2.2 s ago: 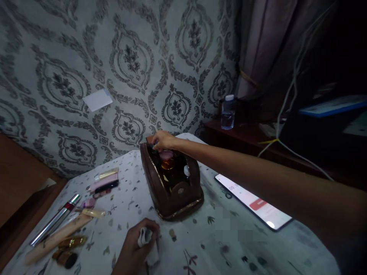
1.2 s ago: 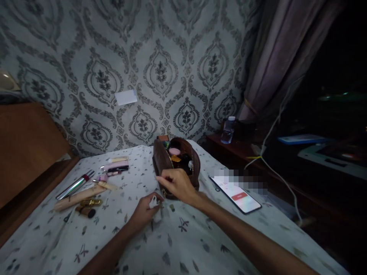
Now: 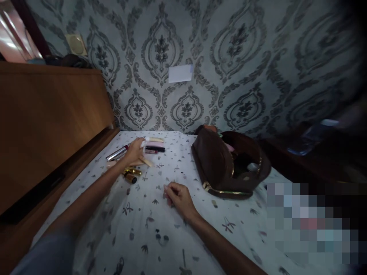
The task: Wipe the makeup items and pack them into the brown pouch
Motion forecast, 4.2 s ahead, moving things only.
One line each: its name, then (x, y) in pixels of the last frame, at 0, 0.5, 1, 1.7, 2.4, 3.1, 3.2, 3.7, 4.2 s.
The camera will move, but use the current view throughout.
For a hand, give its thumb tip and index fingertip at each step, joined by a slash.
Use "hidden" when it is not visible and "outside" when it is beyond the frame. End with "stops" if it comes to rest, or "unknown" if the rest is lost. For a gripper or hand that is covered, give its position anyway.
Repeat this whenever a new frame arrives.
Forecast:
white wipe: (143, 144) hidden hidden hidden (148, 168) (141, 162) (142, 162) (142, 169) (155, 172)
pink tube with silver cap: (154, 144) (154, 144) (160, 150) (159, 180) (167, 182) (161, 183) (161, 183) (160, 190) (160, 189)
left hand: (141, 148)/(146, 144) (143, 147)/(145, 144) (144, 157)/(149, 153) (191, 202)/(189, 178) (153, 164)/(153, 171) (146, 157)/(151, 162) (147, 158)/(152, 161) (151, 164)/(153, 169) (162, 170)/(163, 169)
right hand: (162, 185)/(166, 197) (166, 185)/(170, 198) (178, 175)/(174, 175) (172, 190)/(173, 187) (177, 181)/(174, 180) (167, 195)/(163, 186) (167, 195)/(163, 186) (165, 192)/(162, 190) (158, 200)/(162, 200)

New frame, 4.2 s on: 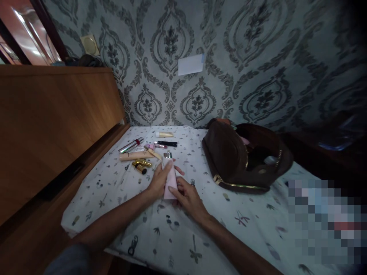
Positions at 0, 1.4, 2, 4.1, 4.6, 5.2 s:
white wipe: (165, 163) (172, 185) (169, 174) hidden (176, 175) (181, 167)
pink tube with silver cap: (170, 179) (184, 175) (176, 176) (179, 175) (182, 188) (183, 175)
left hand: (172, 160)/(173, 160) (184, 186)/(182, 178) (178, 169)/(175, 179) (194, 184)/(204, 178) (186, 161)/(188, 161) (192, 160)/(187, 160)
right hand: (167, 189)/(171, 189) (188, 171)/(187, 169) (177, 178)/(173, 168) (183, 175)/(180, 174) (181, 176)/(178, 173) (178, 185)/(183, 171)

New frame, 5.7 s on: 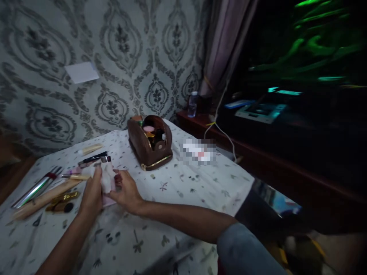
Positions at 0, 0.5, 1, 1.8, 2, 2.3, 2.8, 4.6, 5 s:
white wipe: (104, 176) (101, 187) (112, 198) (146, 159) (138, 146) (140, 149) (141, 149) (140, 108) (138, 103)
pink tube with silver cap: (107, 183) (109, 170) (117, 176) (169, 119) (168, 111) (155, 120) (141, 126) (153, 114) (160, 105)
left hand: (102, 165)/(110, 169) (108, 178)/(109, 183) (124, 190)/(119, 188) (153, 161)/(152, 167) (137, 151)/(146, 141) (137, 148)/(147, 137) (139, 148)/(148, 137) (155, 111)/(149, 105) (152, 106)/(151, 106)
right hand: (109, 194)/(110, 174) (108, 184)/(113, 169) (103, 184)/(117, 172) (165, 126)/(162, 127) (170, 120)/(169, 117) (158, 121)/(161, 119) (143, 128)/(142, 125) (152, 97)/(151, 97) (165, 106)/(166, 101)

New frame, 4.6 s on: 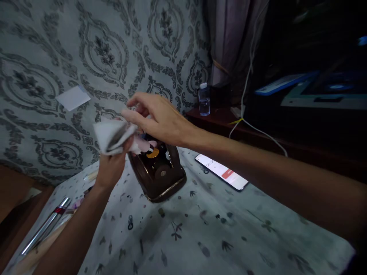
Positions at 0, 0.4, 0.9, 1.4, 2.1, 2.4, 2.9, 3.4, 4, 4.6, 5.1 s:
white wipe: (112, 135) (106, 131) (122, 165) (124, 169) (121, 173) (110, 179) (112, 246) (82, 199) hidden hidden (93, 235)
pink tube with silver cap: (135, 137) (143, 123) (140, 143) (143, 145) stops
black tube with silver cap: (97, 186) (97, 186) (97, 186) (97, 186) (97, 186) (97, 186) (97, 186) (97, 186) (100, 185) (100, 188) (91, 236)
left hand: (134, 134)/(128, 126) (127, 130)/(131, 126) (134, 161)/(135, 152) (131, 166)/(134, 157) (132, 167)/(134, 154) (124, 174)/(120, 162) (115, 221)/(117, 225) (76, 208)/(86, 193) (100, 188)/(97, 187) (95, 200)/(102, 190) (98, 237)/(100, 226)
right hand: (122, 118)/(124, 117) (146, 125)/(150, 115) (140, 140)/(136, 132) (141, 149)/(139, 141) (140, 147)/(141, 142) (140, 137)/(139, 134) (121, 241)/(111, 238) (100, 249)/(99, 245) (101, 244)/(101, 243) (102, 221)/(114, 201) (100, 219)/(112, 220)

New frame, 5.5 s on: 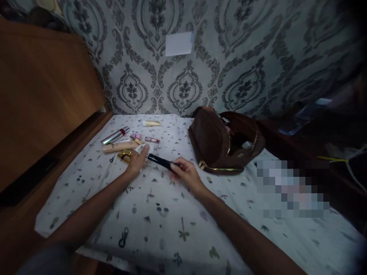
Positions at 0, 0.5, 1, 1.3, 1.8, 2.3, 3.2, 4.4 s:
white wipe: (143, 151) (145, 155) (146, 159) (155, 160) (154, 155) (164, 174) (155, 162) (158, 167)
black tube with silver cap: (161, 161) (157, 172) (156, 168) (164, 161) (147, 177) (172, 167) (169, 162) (171, 163)
left hand: (149, 145)/(147, 154) (149, 146)/(151, 149) (145, 143)/(150, 147) (159, 151)/(162, 151) (164, 158)/(164, 156) (168, 174)/(169, 161) (161, 167)/(155, 165) (163, 172)/(160, 166)
right hand: (169, 165)/(173, 169) (159, 178)/(163, 177) (158, 179)/(161, 176) (162, 172)/(165, 170) (164, 173)/(163, 172) (175, 169)/(174, 168) (183, 156)/(183, 162) (175, 160)/(175, 160)

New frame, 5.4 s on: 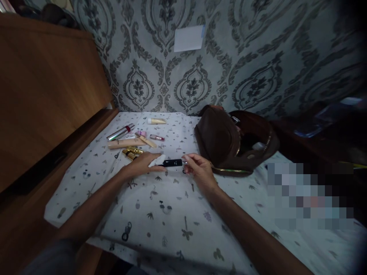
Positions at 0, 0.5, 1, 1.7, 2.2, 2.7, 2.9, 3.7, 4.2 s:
white wipe: (158, 160) (169, 162) (205, 153) (230, 147) (230, 147) (231, 147) (228, 150) (177, 173) hidden
black tube with silver cap: (173, 163) (177, 165) (232, 158) (284, 105) (237, 118) hidden hidden hidden hidden
left hand: (167, 168)/(161, 166) (176, 169)/(172, 162) (213, 157)/(202, 155) (236, 147)/(247, 138) (238, 147)/(246, 138) (243, 148)/(249, 138) (239, 150)/(248, 136) (181, 190)/(186, 170) (177, 176)/(180, 171)
right hand: (184, 156)/(183, 159) (180, 163)/(180, 163) (286, 154)/(268, 151) (307, 90)/(301, 84) (242, 114)/(238, 112) (242, 116)/(233, 117) (242, 115)/(231, 112) (173, 145)/(167, 141) (154, 123)/(151, 116)

